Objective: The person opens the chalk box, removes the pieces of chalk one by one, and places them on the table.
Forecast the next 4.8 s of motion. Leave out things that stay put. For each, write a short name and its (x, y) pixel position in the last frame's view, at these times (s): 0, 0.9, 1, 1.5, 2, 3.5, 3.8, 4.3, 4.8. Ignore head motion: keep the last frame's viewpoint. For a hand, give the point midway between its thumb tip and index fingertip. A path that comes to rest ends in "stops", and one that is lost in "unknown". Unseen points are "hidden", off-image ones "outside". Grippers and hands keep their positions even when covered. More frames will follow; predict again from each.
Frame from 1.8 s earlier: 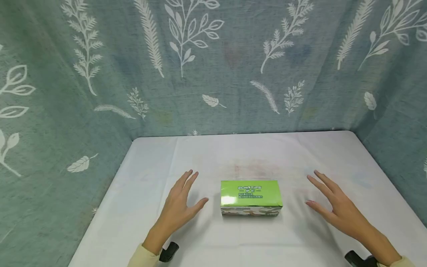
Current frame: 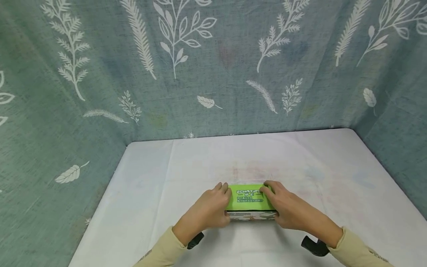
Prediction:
left hand: (218, 201) (221, 204) (221, 203) (221, 202) (219, 198) (220, 192) (217, 192) (209, 194) (218, 197)
right hand: (260, 199) (259, 204) (259, 203) (259, 200) (262, 197) (257, 189) (264, 187) (271, 186) (271, 194)

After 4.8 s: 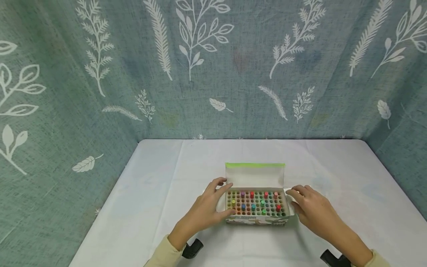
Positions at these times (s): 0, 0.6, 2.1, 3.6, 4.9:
pale pink chalk stick: (276, 195) (276, 195) (277, 195) (286, 185) (313, 180)
right hand: (280, 198) (268, 195) (266, 193) (282, 182) (317, 177)

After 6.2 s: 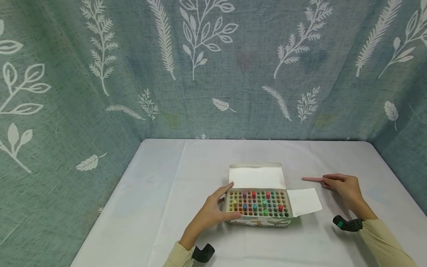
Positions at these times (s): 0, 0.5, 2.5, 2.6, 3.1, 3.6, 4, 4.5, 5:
right hand: (315, 176) (315, 176) (284, 185) (282, 187) (270, 200) (269, 210) stops

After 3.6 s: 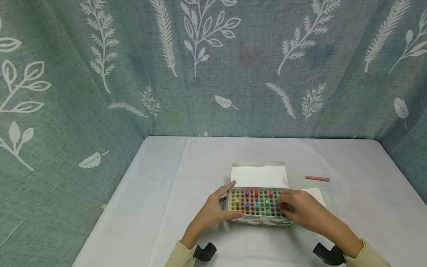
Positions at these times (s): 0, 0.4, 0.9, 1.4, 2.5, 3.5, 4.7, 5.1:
red chalk stick: (284, 207) (284, 209) (283, 209) (283, 208) (286, 205) (293, 200) (310, 182) (316, 183)
right hand: (271, 210) (276, 212) (273, 213) (272, 211) (274, 207) (286, 201) (313, 183) (318, 182)

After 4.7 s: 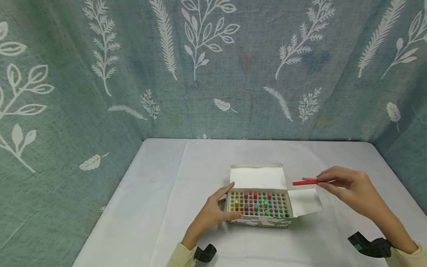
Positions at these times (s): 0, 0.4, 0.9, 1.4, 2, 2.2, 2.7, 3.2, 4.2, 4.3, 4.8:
red chalk stick: (307, 182) (313, 183) (316, 182) (319, 182) (319, 183) (318, 184) (316, 186) stops
right hand: (310, 184) (315, 183) (317, 182) (320, 182) (320, 182) (318, 182) (316, 183) (316, 185) (316, 186) (316, 185) (312, 177)

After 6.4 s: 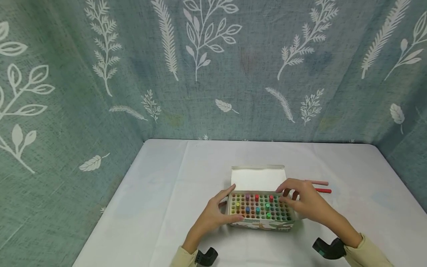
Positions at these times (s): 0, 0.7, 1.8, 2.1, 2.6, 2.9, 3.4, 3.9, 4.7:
coral red chalk stick: (272, 198) (271, 198) (274, 195) (276, 193) (283, 191) (288, 190) (300, 187) (312, 183) (322, 187)
right hand: (270, 196) (261, 201) (263, 193) (266, 193) (278, 189) (284, 188) (299, 185) (313, 181) (324, 183)

